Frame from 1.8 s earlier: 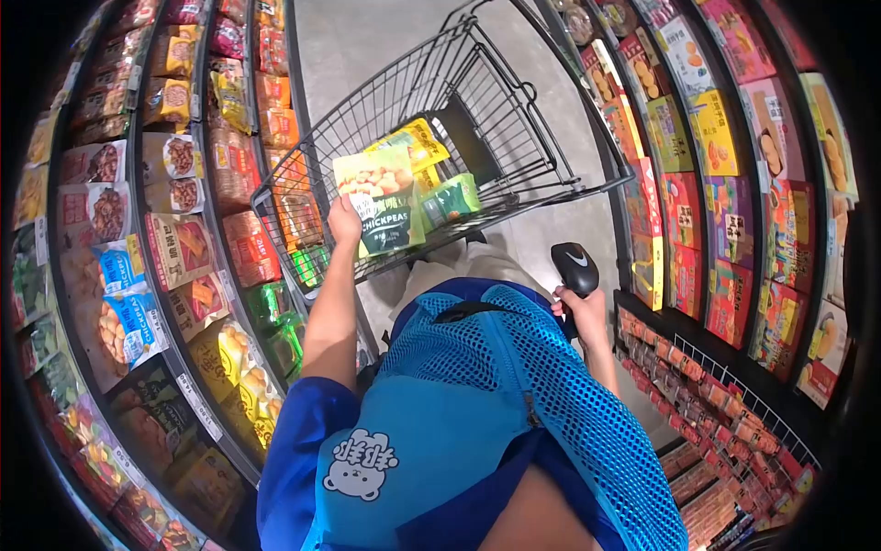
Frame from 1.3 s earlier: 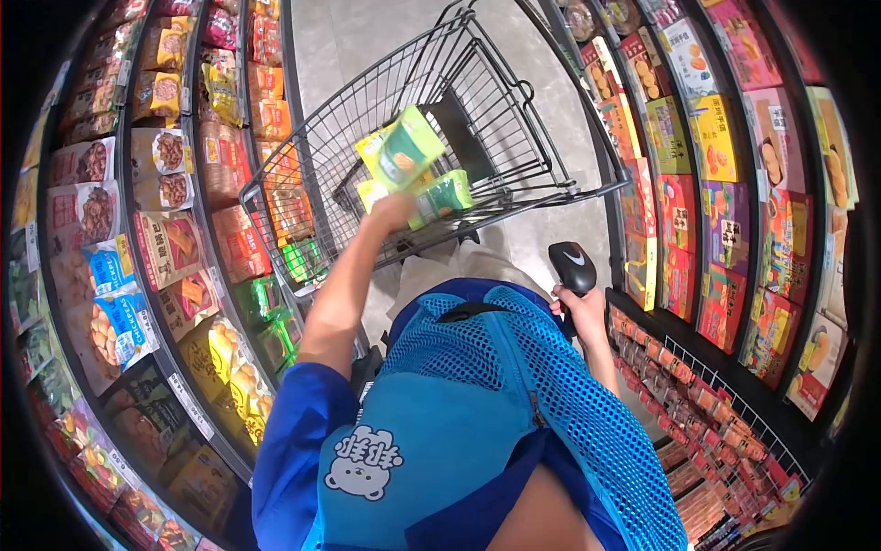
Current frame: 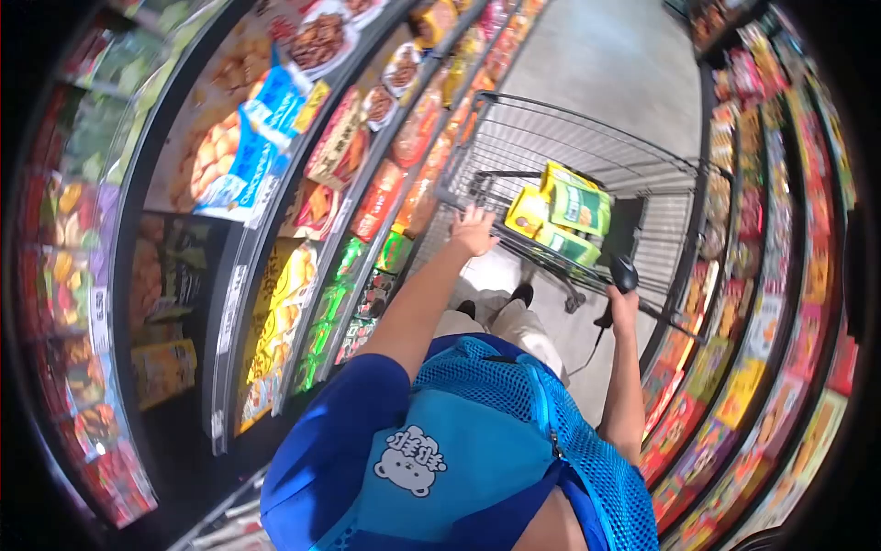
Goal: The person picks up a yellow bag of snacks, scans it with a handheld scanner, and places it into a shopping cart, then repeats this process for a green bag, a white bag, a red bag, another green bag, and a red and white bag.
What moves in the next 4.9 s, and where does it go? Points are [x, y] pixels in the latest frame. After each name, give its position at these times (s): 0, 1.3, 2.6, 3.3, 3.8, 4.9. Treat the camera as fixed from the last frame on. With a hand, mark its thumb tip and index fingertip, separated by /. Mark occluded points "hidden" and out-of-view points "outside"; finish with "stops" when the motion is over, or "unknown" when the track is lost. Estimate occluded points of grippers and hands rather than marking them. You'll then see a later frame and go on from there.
black handheld barcode scanner: [624, 275] [635, 248] [622, 184] [597, 77] [625, 129] [647, 257]
black wire shopping cart: [578, 214] [597, 190] stops
white and blue chickpea pouch: [227, 165] [322, 229] [385, 4] [430, 36] [450, 59] [601, 171]
left hand: [497, 241]/[490, 213] [270, 207]/[275, 185] outside outside [514, 10]/[517, 19] [580, 219]/[578, 214]
right hand: [608, 287]/[613, 289] [630, 266]/[631, 264] [615, 204]/[614, 200] [596, 115]/[592, 104] [622, 166]/[619, 143] [639, 273]/[640, 270]

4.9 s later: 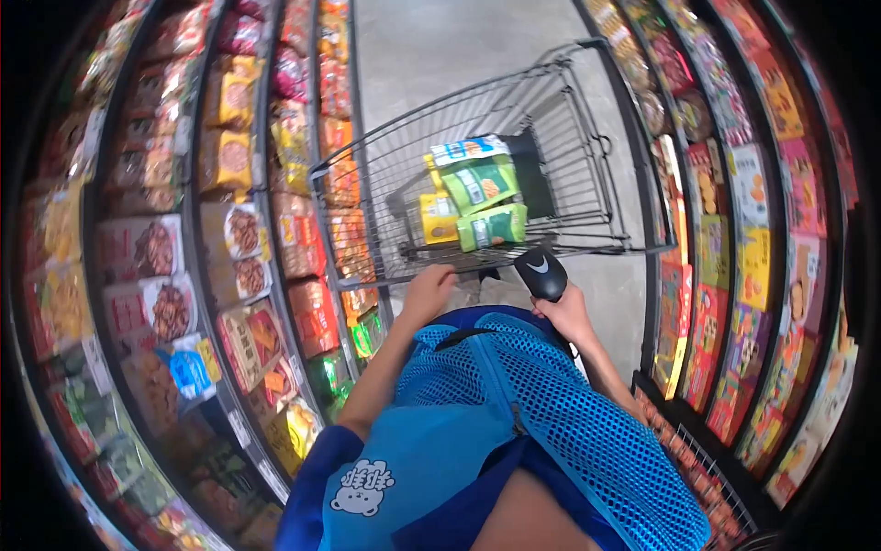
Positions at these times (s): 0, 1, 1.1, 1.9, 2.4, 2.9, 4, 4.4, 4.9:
black handheld barcode scanner: [541, 274] [492, 259] [491, 262] [409, 305] [511, 286] [518, 280] [503, 229] [527, 266] [576, 315]
white and blue chickpea pouch: [175, 376] [169, 399] [188, 390] [293, 335] [404, 271] [430, 267] [400, 122] [392, 126] [466, 205]
left hand: [452, 277]/[451, 269] [189, 403]/[181, 406] [205, 410]/[190, 415] [285, 306]/[315, 286] [392, 233]/[440, 225] [382, 281]/[423, 271] [393, 162]/[390, 145] [383, 166]/[381, 148] [458, 228]/[443, 211]
right hand: [537, 301]/[540, 294] [488, 278]/[488, 274] [487, 283]/[487, 278] [397, 354]/[394, 311] [484, 324]/[492, 283] [492, 309]/[506, 283] [492, 272]/[486, 258] [513, 314]/[510, 300] [558, 340]/[561, 335]

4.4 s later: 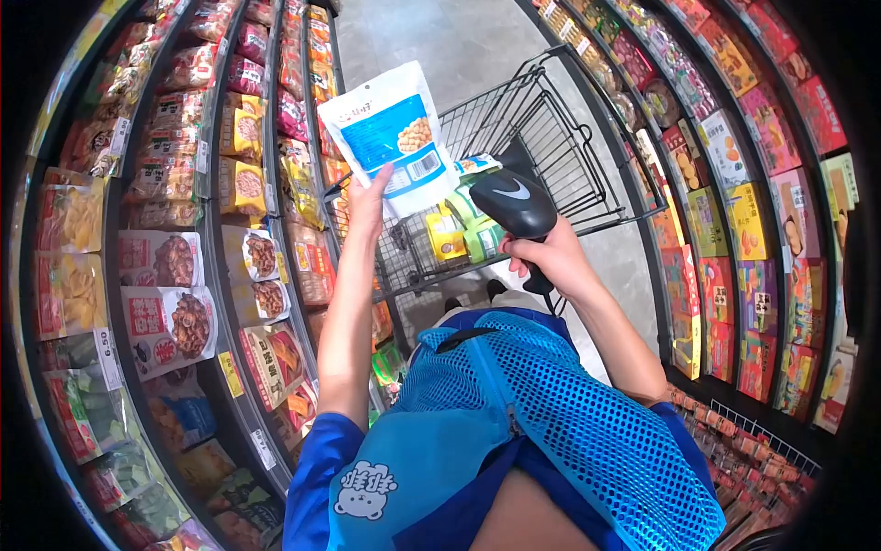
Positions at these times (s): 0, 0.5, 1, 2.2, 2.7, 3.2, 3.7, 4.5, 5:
black handheld barcode scanner: [513, 207] [572, 270] [547, 249] [491, 151] [497, 132] [497, 130] [489, 132] [402, 145] [420, 122]
black wire shopping cart: [493, 168] [493, 168] [493, 168] [454, 134] [475, 121] stops
white and blue chickpea pouch: [390, 141] [455, 213] [472, 140] stops
white and red spicy snail pouch: [171, 326] [171, 326] [171, 326] [171, 326] [171, 326] [176, 343] [203, 361] [334, 192] [364, 149]
left hand: [388, 165]/[383, 155] [455, 226]/[441, 215] [474, 243]/[459, 229] [402, 186]/[394, 195] [261, 261]/[246, 262] [173, 369]/[173, 367] [160, 368]/[160, 349] [294, 173]/[313, 155] [349, 152]/[346, 146]
right hand: [511, 249]/[506, 239] [561, 295]/[563, 290] [551, 273]/[556, 246] [489, 169]/[500, 166] [496, 148]/[498, 147] [498, 147]/[496, 142] [489, 152]/[491, 145] [397, 172]/[398, 145] [416, 151]/[420, 126]

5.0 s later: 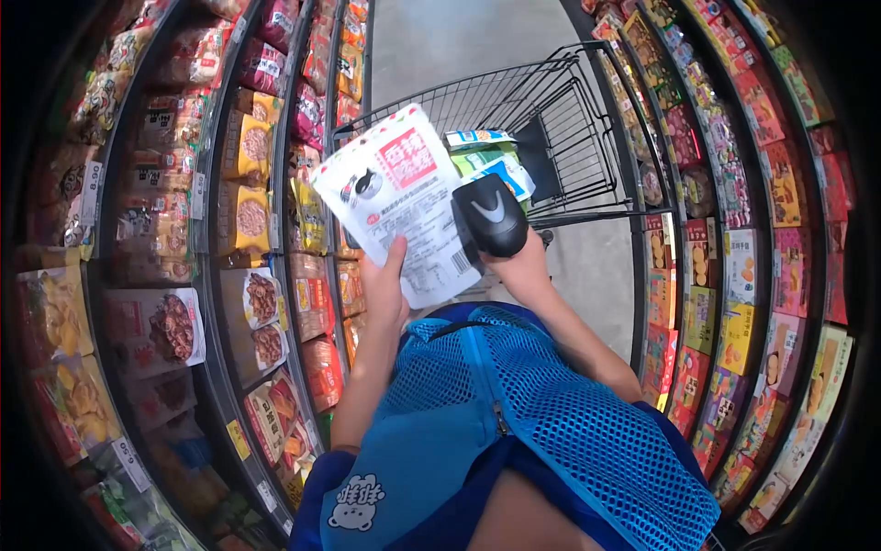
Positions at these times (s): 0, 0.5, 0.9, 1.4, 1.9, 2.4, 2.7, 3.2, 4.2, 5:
black handheld barcode scanner: [490, 218] [545, 247] [519, 221] [543, 247] [571, 301] [582, 303] [544, 274] [486, 271] [407, 278] [439, 265]
white and red spicy snail pouch: [401, 207] [424, 112] [433, 117] [428, 120] [446, 169] [509, 206] stops
white and red spicy snail pouch: [158, 329] [158, 329] [158, 329] [158, 329] [158, 329] [158, 329] [158, 329] [154, 337] [281, 334] [341, 270]
left hand: [399, 237]/[390, 219] [416, 135]/[413, 121] [431, 142]/[424, 128] [429, 144]/[423, 128] [446, 179]/[444, 172] [500, 189]/[491, 174] [381, 294]/[377, 286] [155, 360]/[152, 364] [280, 288]/[303, 274] [337, 299]/[338, 274]
right hand: [481, 254]/[489, 221] [531, 271]/[532, 263] [512, 255]/[505, 244] [533, 286]/[530, 268] [560, 326]/[565, 317] [572, 324]/[577, 316] [543, 297]/[545, 294] [491, 298]/[492, 280] [397, 329]/[393, 281] [433, 301]/[441, 264]

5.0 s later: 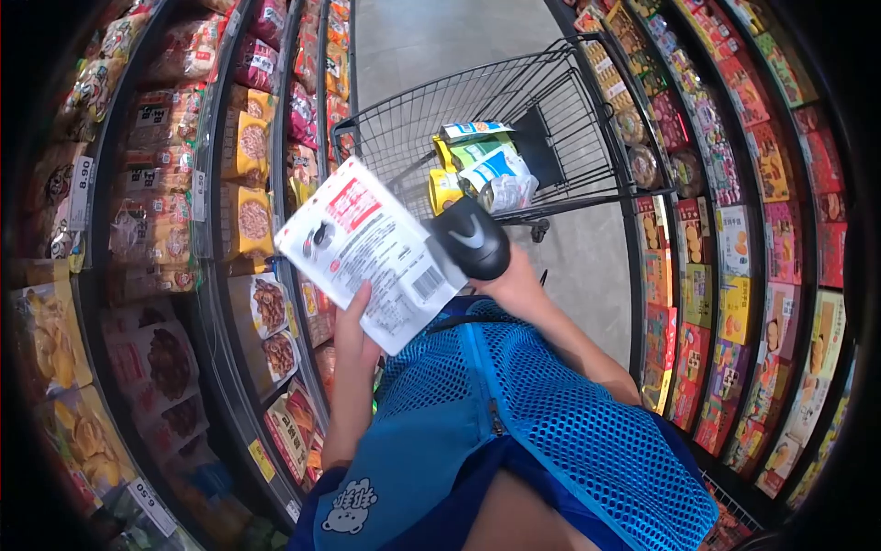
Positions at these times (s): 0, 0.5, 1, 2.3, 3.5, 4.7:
black handheld barcode scanner: [469, 241] [588, 225] [524, 199] [606, 269] [530, 169] [508, 94]
black wire shopping cart: [496, 138] [496, 138] [496, 138] [496, 138] [498, 103] [427, 44]
white and red spicy snail pouch: [369, 256] [370, 153] [398, 128] [489, 157] [468, 83] [468, 83]
left hand: [369, 285]/[365, 262] [357, 169]/[367, 158] [397, 137]/[400, 128] [488, 122]/[482, 106] [446, 181]/[430, 180] [203, 223]/[188, 229]
right hand: [467, 276]/[471, 240] [579, 246]/[581, 243] [525, 224]/[524, 225] [602, 290]/[604, 279] [540, 189]/[534, 163] [511, 114]/[511, 105]

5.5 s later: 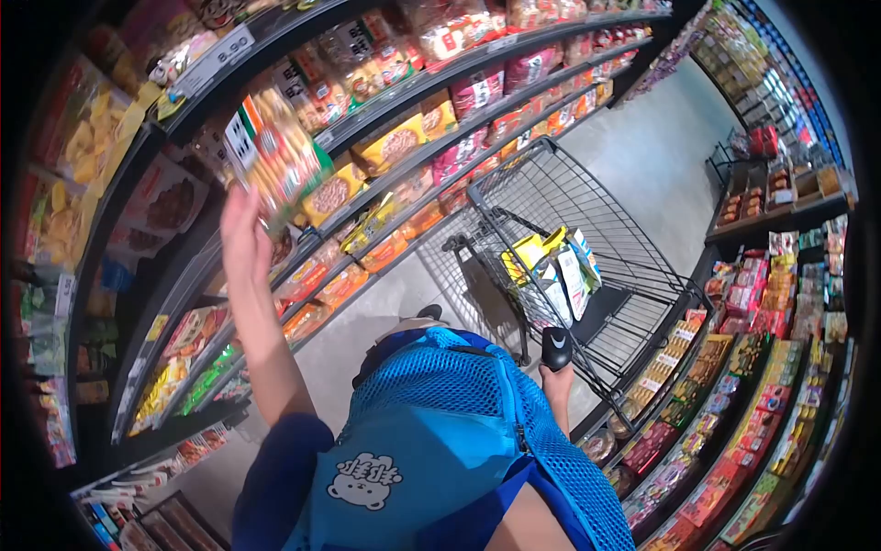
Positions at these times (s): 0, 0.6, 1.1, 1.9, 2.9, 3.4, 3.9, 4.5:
black handheld barcode scanner: [555, 349] [561, 316] [583, 318] [562, 363] [606, 304] [614, 296] [614, 274] [596, 333]
green and orange rice cracker pack: [275, 154] [512, 293] [530, 272] [548, 204] [574, 241] [578, 243] [583, 220] [569, 179]
left hand: [252, 187]/[259, 176] [501, 288]/[508, 270] [518, 287]/[521, 265] [540, 211]/[539, 193] [573, 269]/[564, 237] [562, 286]/[569, 239] [570, 273]/[572, 226] [558, 218]/[557, 174]
right hand: [541, 367]/[551, 354] [523, 332]/[545, 302] [550, 329]/[568, 317] [546, 372]/[544, 373] [586, 307]/[603, 303] [595, 303]/[612, 296] [595, 280]/[612, 276] [580, 351]/[583, 345]

